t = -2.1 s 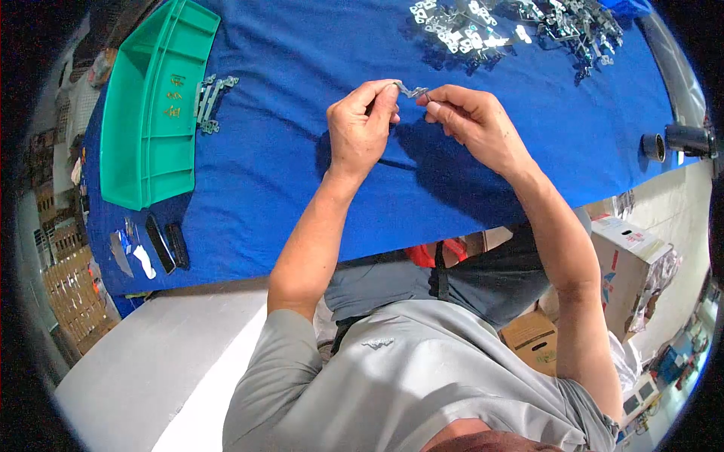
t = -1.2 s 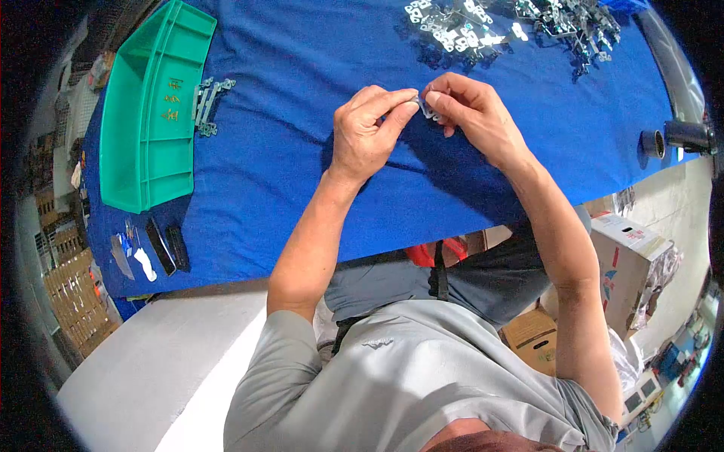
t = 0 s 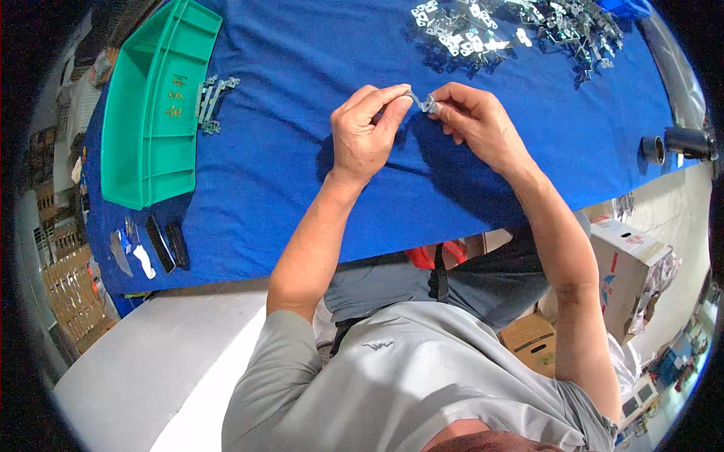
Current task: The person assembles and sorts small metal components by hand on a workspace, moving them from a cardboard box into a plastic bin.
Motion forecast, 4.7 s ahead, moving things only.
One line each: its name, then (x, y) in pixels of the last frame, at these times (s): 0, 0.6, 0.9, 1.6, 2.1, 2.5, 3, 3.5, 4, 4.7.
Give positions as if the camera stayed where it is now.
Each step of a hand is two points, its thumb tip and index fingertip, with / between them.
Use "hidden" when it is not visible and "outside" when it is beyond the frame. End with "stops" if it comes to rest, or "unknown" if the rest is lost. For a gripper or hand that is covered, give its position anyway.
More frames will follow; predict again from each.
bent silver metal bracket: (417, 102) (429, 112) (418, 101) (416, 100) (418, 102) (426, 109) (409, 94) stops
left hand: (406, 100)/(405, 87) (417, 110)/(418, 96) (405, 100)/(406, 86) (404, 100)/(403, 87) (406, 100)/(406, 88) (414, 106)/(416, 94) (398, 97)/(397, 83) (399, 96)/(395, 84) (397, 95)/(395, 84) (404, 96)/(400, 89)
right hand: (434, 107)/(430, 108) (449, 82)/(439, 85) (432, 108)/(429, 117) (434, 112)/(433, 113) (436, 106)/(432, 107) (436, 98)/(426, 103) (429, 111)/(427, 117) unknown

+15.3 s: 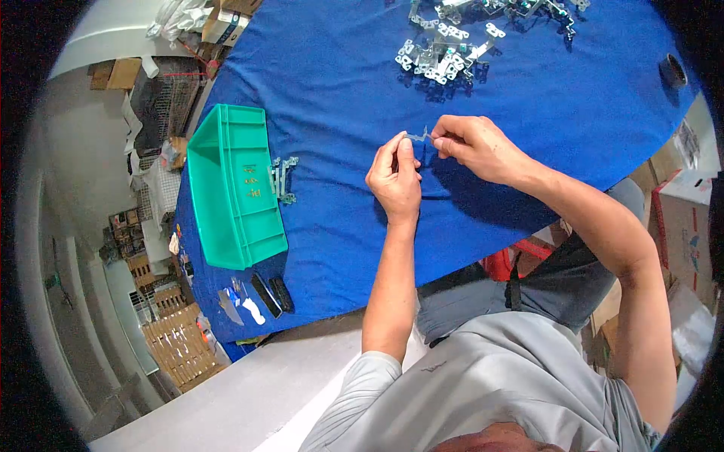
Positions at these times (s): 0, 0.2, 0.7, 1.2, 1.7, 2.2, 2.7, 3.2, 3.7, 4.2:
bent silver metal bracket: (415, 138) (415, 137) (420, 138) (424, 137) (422, 140) (408, 143) (403, 165) (409, 143) (418, 140) (429, 145)
left hand: (405, 141)/(404, 134) (406, 142)/(406, 135) (412, 141)/(408, 131) (419, 144)/(415, 133) (410, 142)/(403, 129) (397, 147)/(380, 132) (400, 144)/(392, 132) (412, 146)/(401, 127) (417, 147)/(408, 125) (428, 153)/(418, 134)

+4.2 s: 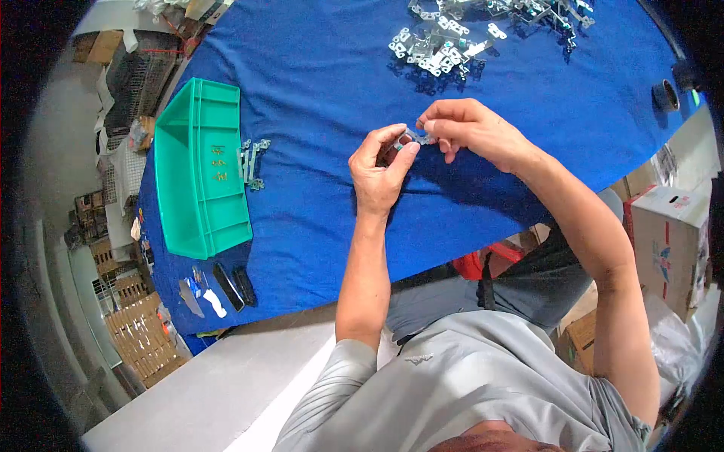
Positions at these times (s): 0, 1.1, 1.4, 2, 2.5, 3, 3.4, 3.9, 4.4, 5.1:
bent silver metal bracket: (415, 137) (411, 132) (415, 133) (430, 141) (404, 125) (414, 131) (422, 135) (401, 124) (413, 132) (422, 135)
left hand: (414, 144)/(405, 124) (403, 138)/(396, 120) (411, 141)/(405, 121) (422, 146)/(418, 125) (393, 130)/(393, 120) (411, 140)/(403, 122) (419, 144)/(412, 123) (391, 130)/(389, 118) (409, 142)/(402, 121) (417, 144)/(412, 123)
right hand: (427, 127)/(420, 131) (430, 132)/(433, 129) (427, 125)/(425, 128) (430, 116)/(431, 119) (426, 131)/(427, 131) (431, 130)/(427, 125) (428, 122)/(427, 129) (428, 133)/(425, 131) (430, 129)/(429, 125) (427, 127)/(424, 131)

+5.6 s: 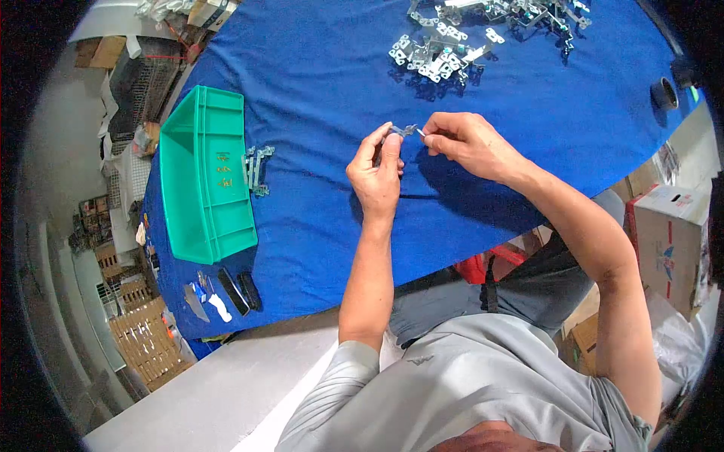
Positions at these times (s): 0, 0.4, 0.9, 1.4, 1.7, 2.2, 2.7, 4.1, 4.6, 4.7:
bent silver metal bracket: (400, 131) (412, 137) (422, 140) (401, 131) (404, 132) (415, 138) (418, 139) (423, 141) (403, 131) (404, 133)
left hand: (392, 137)/(389, 125) (405, 143)/(398, 126) (418, 150)/(412, 130) (391, 136)/(390, 125) (393, 138)/(391, 127) (413, 146)/(404, 127) (415, 147)/(410, 128) (418, 148)/(412, 129) (393, 138)/(392, 127) (395, 138)/(393, 128)
right hand: (429, 140)/(429, 140) (432, 137)/(434, 133) (427, 135)/(426, 139) (427, 138)/(429, 140) (429, 139)/(431, 139) (430, 132)/(426, 133) (433, 112)/(433, 118) (430, 118)/(430, 125) (427, 137)/(430, 140) (428, 138)/(431, 138)

